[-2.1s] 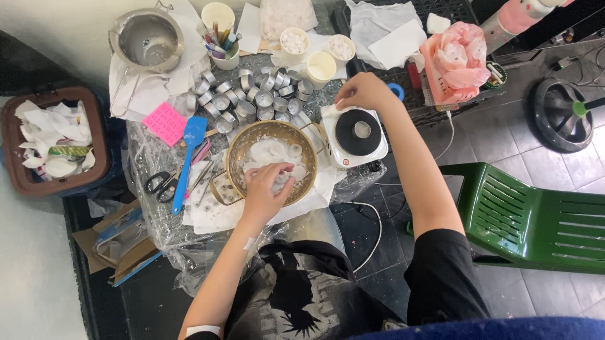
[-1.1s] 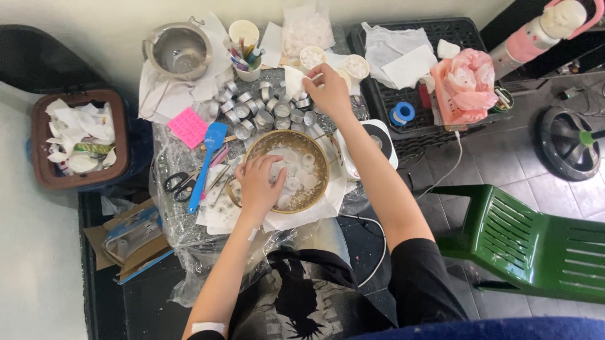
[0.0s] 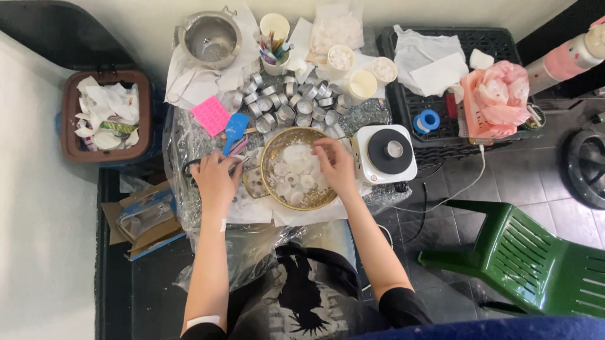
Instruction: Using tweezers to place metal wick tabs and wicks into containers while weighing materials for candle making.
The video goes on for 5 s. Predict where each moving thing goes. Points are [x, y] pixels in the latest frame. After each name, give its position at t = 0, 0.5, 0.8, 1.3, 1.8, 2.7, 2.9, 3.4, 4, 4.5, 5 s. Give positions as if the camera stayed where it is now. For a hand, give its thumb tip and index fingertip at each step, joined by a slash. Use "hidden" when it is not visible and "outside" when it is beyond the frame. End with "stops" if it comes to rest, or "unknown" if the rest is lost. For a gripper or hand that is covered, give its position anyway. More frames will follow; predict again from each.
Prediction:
thin metal tweezers: [354, 154] [354, 154] [354, 154] [354, 154] [354, 154] [391, 143] [414, 150] [406, 146] [328, 175] stops
left hand: [241, 165]/[238, 163] [261, 161]/[258, 157] [244, 155]/[245, 154] [249, 169]/[245, 161] [236, 151]/[231, 152] [294, 164]/[285, 150] [295, 166]/[284, 146] [302, 167]/[286, 138] [329, 182]/[328, 176] [325, 180]/[324, 178] [319, 183]/[318, 180]
right hand: [319, 150]/[318, 143] [294, 179]/[294, 163] [304, 175]/[304, 165] [307, 172]/[306, 164] [305, 172]/[303, 163] [413, 154]/[408, 148] [435, 153]/[429, 148] [430, 145]/[420, 145] [338, 172]/[330, 171] [340, 169]/[341, 167] [337, 169]/[337, 168]

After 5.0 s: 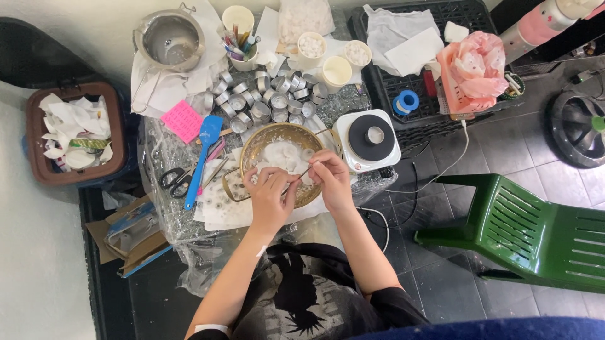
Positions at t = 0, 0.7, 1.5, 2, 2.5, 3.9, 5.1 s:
thin metal tweezers: [302, 174] [288, 160] [298, 162] [306, 168] [308, 167] stops
left hand: [297, 181]/[297, 179] [287, 173]/[283, 174] [290, 176]/[289, 174] [298, 177]/[295, 178] [298, 178]/[296, 178] [302, 172]/[298, 171] [300, 178]/[297, 173]
right hand: [316, 164]/[315, 163] [312, 170]/[311, 165] [297, 171]/[295, 168] [304, 173]/[304, 170] stops

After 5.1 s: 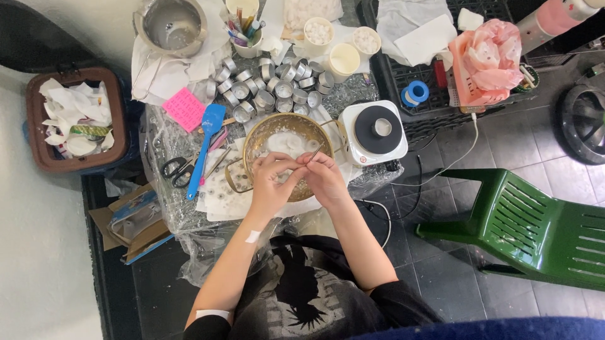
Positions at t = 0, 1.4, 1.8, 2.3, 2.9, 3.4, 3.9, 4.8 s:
thin metal tweezers: [312, 157] [304, 153] [307, 157] [310, 159] [309, 155] [310, 159] [303, 156] [296, 151]
left hand: [303, 172]/[300, 167] [299, 167]/[302, 163] [300, 170]/[302, 165] [304, 174]/[306, 170] [301, 171]/[308, 168] [303, 174]/[307, 178] [296, 169]/[301, 169] [290, 164]/[296, 170]
right hand: [311, 164]/[310, 163] [309, 160]/[306, 156] [305, 163]/[304, 161] [310, 164]/[308, 165] [306, 164]/[307, 164] [311, 164]/[307, 168] [301, 167]/[299, 160] [300, 166]/[297, 160]

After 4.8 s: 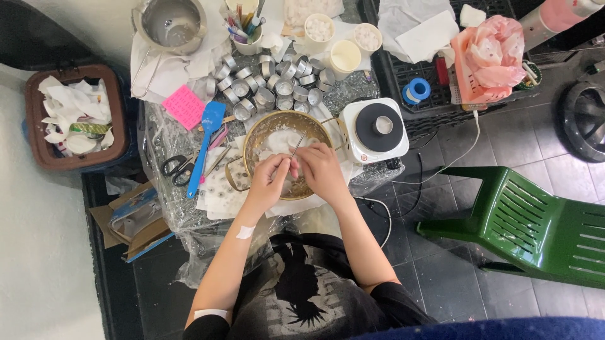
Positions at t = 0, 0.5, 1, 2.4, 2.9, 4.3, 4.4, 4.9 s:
thin metal tweezers: [296, 148] [290, 146] [301, 150] [294, 148] [311, 157] [400, 116] [398, 118] [396, 125]
left hand: [289, 161]/[296, 167] [286, 158]/[296, 166] [294, 168]/[297, 166] [291, 162]/[291, 158] [300, 169]/[298, 159] [275, 149]/[241, 123] stops
right hand: [300, 163]/[297, 157] [312, 159]/[298, 138] [300, 159]/[302, 160] [303, 163]/[309, 161] [308, 164]/[307, 161] [401, 115]/[401, 118] [400, 117]/[400, 117] [405, 123]/[404, 121]

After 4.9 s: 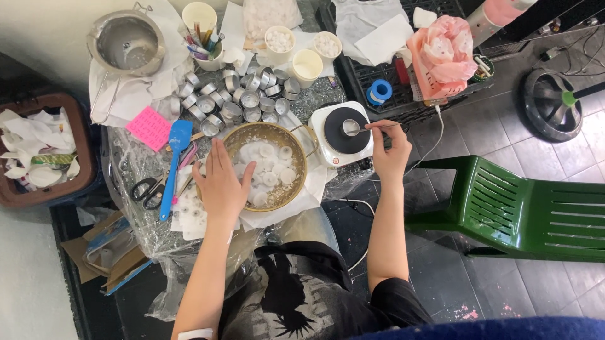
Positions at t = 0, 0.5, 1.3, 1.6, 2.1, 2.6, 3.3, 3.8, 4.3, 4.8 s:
thin metal tweezers: [367, 129] [369, 128] [367, 116] [371, 121] [371, 121] [369, 129] [369, 120] [365, 122] [365, 122] [366, 129]
right hand: [375, 127]/[373, 125] [374, 126]/[375, 127] [368, 114]/[372, 117] [376, 119]/[378, 123] [373, 121]/[375, 120] [373, 127]/[372, 126] [374, 119]/[375, 124] [369, 120]/[368, 119] [369, 120]/[370, 120] [373, 127]/[372, 125]

